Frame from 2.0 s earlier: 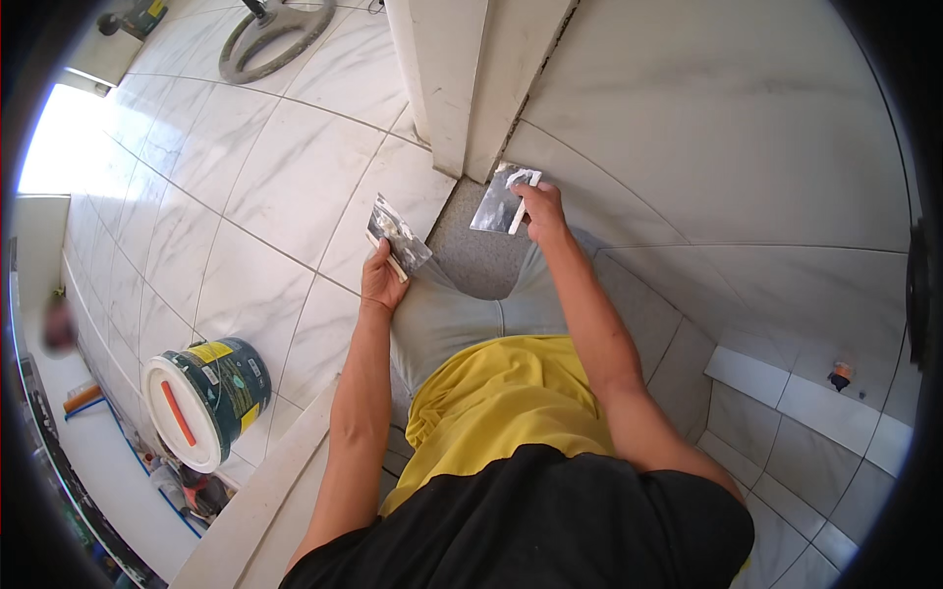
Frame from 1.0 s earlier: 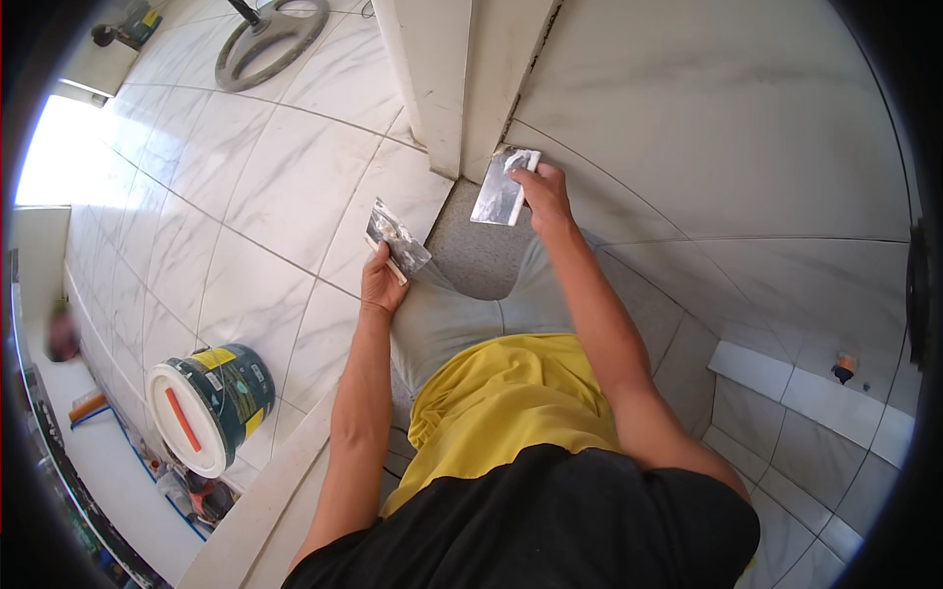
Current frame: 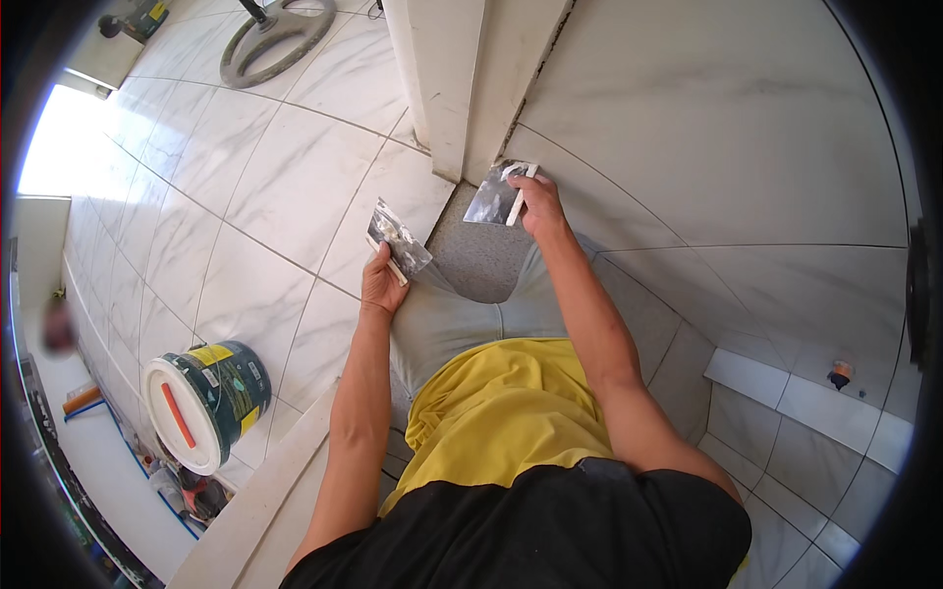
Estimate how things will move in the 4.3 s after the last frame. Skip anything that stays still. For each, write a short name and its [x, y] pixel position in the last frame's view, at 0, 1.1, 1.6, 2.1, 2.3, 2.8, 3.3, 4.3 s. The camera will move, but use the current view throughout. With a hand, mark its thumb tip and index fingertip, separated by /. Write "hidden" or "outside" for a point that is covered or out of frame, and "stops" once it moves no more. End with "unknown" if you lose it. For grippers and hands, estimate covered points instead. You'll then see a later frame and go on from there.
metal putty scraper with white handle: [398, 241] [395, 245] [399, 242] [398, 242] [402, 240] [413, 247] [426, 237] [418, 252]
metal putty scraper with white handle: [500, 193] [497, 184] [501, 202] [497, 195] [501, 189] [511, 180] [512, 223] [480, 188]
left hand: [383, 243]/[393, 231] [382, 244]/[393, 233] [383, 243]/[394, 232] [383, 243]/[394, 232] [385, 241]/[395, 231] [397, 247]/[408, 237] [406, 233]/[422, 224] [402, 250]/[415, 242]
right hand: [510, 178]/[510, 172] [520, 170]/[518, 169] [515, 188]/[512, 185] [510, 177]/[509, 172] [513, 172]/[512, 168] [528, 165]/[523, 159] [531, 237]/[515, 221] [495, 171]/[493, 166]

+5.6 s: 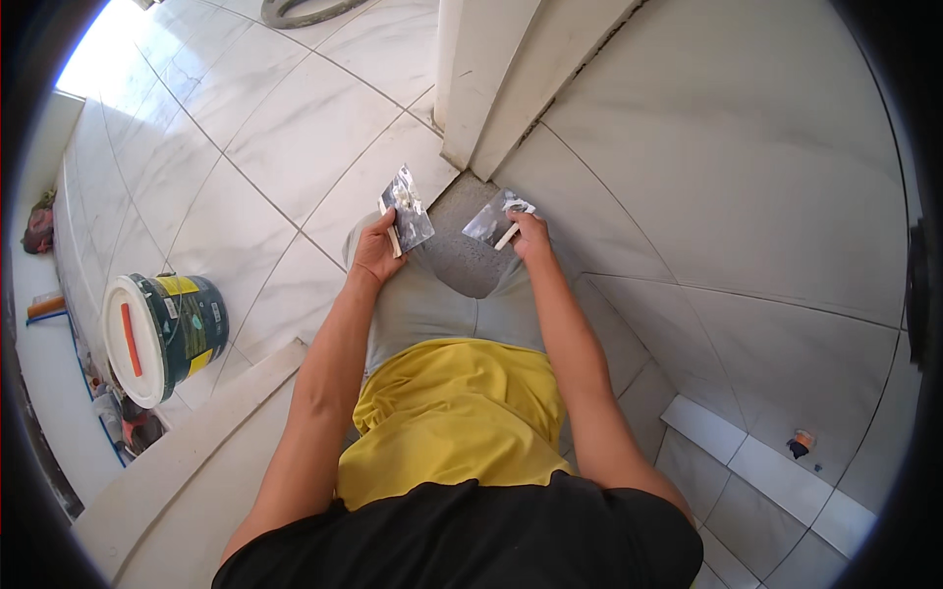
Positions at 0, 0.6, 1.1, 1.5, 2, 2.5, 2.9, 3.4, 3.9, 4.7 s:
metal putty scraper with white handle: [407, 211] [398, 217] [397, 216] [397, 215] [397, 213] [399, 213] [398, 214] [402, 215] [456, 241] [463, 238]
metal putty scraper with white handle: [498, 218] [479, 211] [480, 208] [484, 203] [487, 197] [491, 192] [498, 186] [516, 189] [524, 258] [545, 326]
right hand: [508, 211]/[509, 208] [489, 203]/[490, 200] [492, 197]/[493, 194] [497, 193]/[499, 189] [504, 186]/[506, 181] [512, 181]/[514, 174] [519, 174]/[521, 166] [540, 183]/[537, 174] [545, 273]/[525, 248] [561, 291]/[546, 281]

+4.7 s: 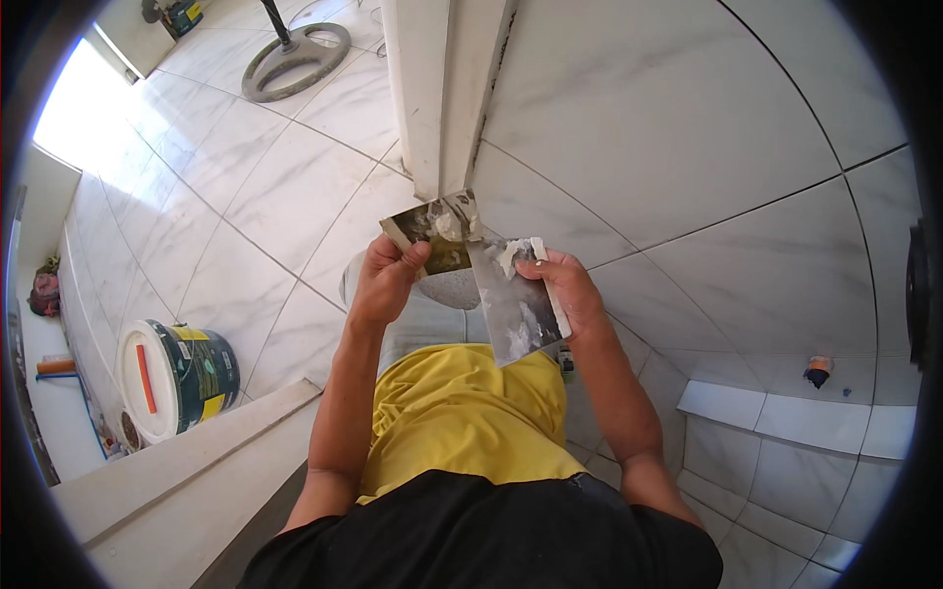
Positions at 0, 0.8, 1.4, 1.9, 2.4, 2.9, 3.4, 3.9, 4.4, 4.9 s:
metal putty scraper with white handle: [433, 233] [417, 221] [420, 233] [371, 233] stops
metal putty scraper with white handle: [517, 299] [486, 285] [503, 250] [484, 229] [472, 226] [469, 211] [472, 199] [491, 201] [474, 231] [471, 229]
left hand: [420, 243]/[430, 226] [411, 233]/[419, 217] [411, 244]/[420, 235] [360, 242]/[368, 231] unknown
right hand: [524, 264]/[511, 260] [492, 255]/[485, 253] [511, 227]/[501, 224] [490, 216]/[490, 213] [480, 211]/[483, 207] [481, 197]/[485, 194] [484, 184]/[488, 180] [504, 184]/[504, 182] [483, 218]/[483, 217] [480, 213]/[480, 212]

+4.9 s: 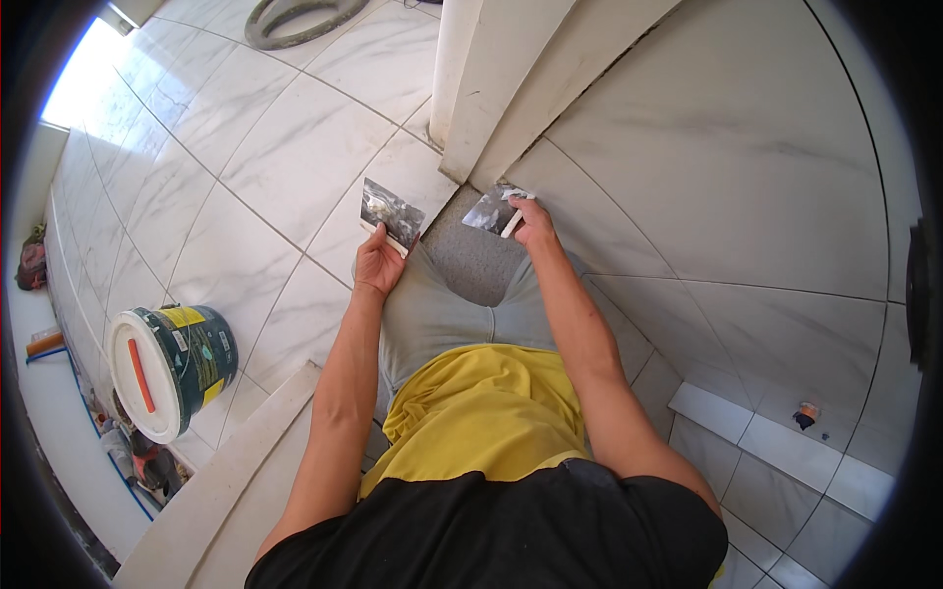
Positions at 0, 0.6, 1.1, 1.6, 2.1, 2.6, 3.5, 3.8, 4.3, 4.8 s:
metal putty scraper with white handle: [497, 211] [504, 202] [514, 190] [521, 184] [521, 169] [524, 227] [491, 214] [491, 210] [496, 220] [489, 212]
right hand: [509, 196]/[508, 193] [519, 190]/[521, 185] [533, 178]/[530, 174] [541, 170]/[543, 167] [536, 144]/[534, 145] [542, 216]/[537, 209] [502, 202]/[504, 200] [505, 199]/[505, 197] [507, 210]/[507, 207] [501, 202]/[500, 199]

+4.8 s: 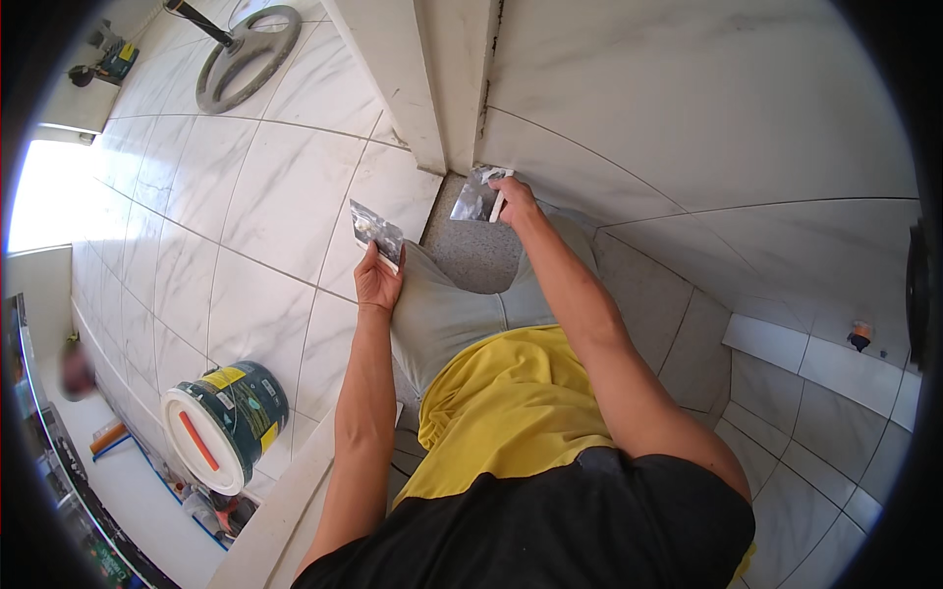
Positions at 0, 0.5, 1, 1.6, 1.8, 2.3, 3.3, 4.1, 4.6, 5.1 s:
metal putty scraper with white handle: [480, 194] [476, 202] [476, 192] [482, 182] [482, 179] [482, 171] [488, 162] [496, 188] [476, 158] [486, 189]
right hand: [489, 181]/[488, 178] [486, 191]/[487, 185] [487, 178]/[487, 174] [494, 166]/[494, 161] [496, 163]/[494, 157] [498, 154]/[497, 148] [502, 144]/[501, 136] [503, 181]/[501, 180] [466, 161]/[475, 150] [498, 172]/[494, 173]

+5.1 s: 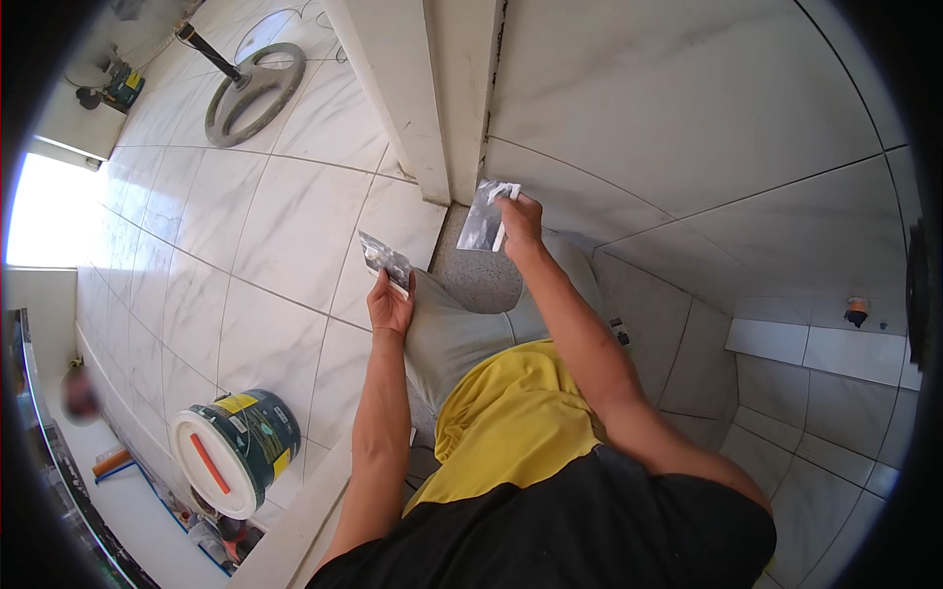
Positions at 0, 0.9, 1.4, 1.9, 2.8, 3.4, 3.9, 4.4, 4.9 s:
metal putty scraper with white handle: [386, 262] [385, 265] [386, 263] [384, 266] [384, 264] [386, 264] [392, 264] [397, 264] [444, 268]
metal putty scraper with white handle: [486, 216] [496, 207] [484, 202] [486, 215] [503, 214] [483, 214] [487, 198] [495, 182] [505, 240]
right hand: [497, 199]/[493, 201] [509, 186]/[506, 184] [499, 179]/[497, 176] [496, 194]/[494, 194] [514, 193]/[511, 188] [492, 195]/[489, 192] [498, 176]/[497, 173] [513, 160]/[508, 154] [513, 273]/[485, 265]

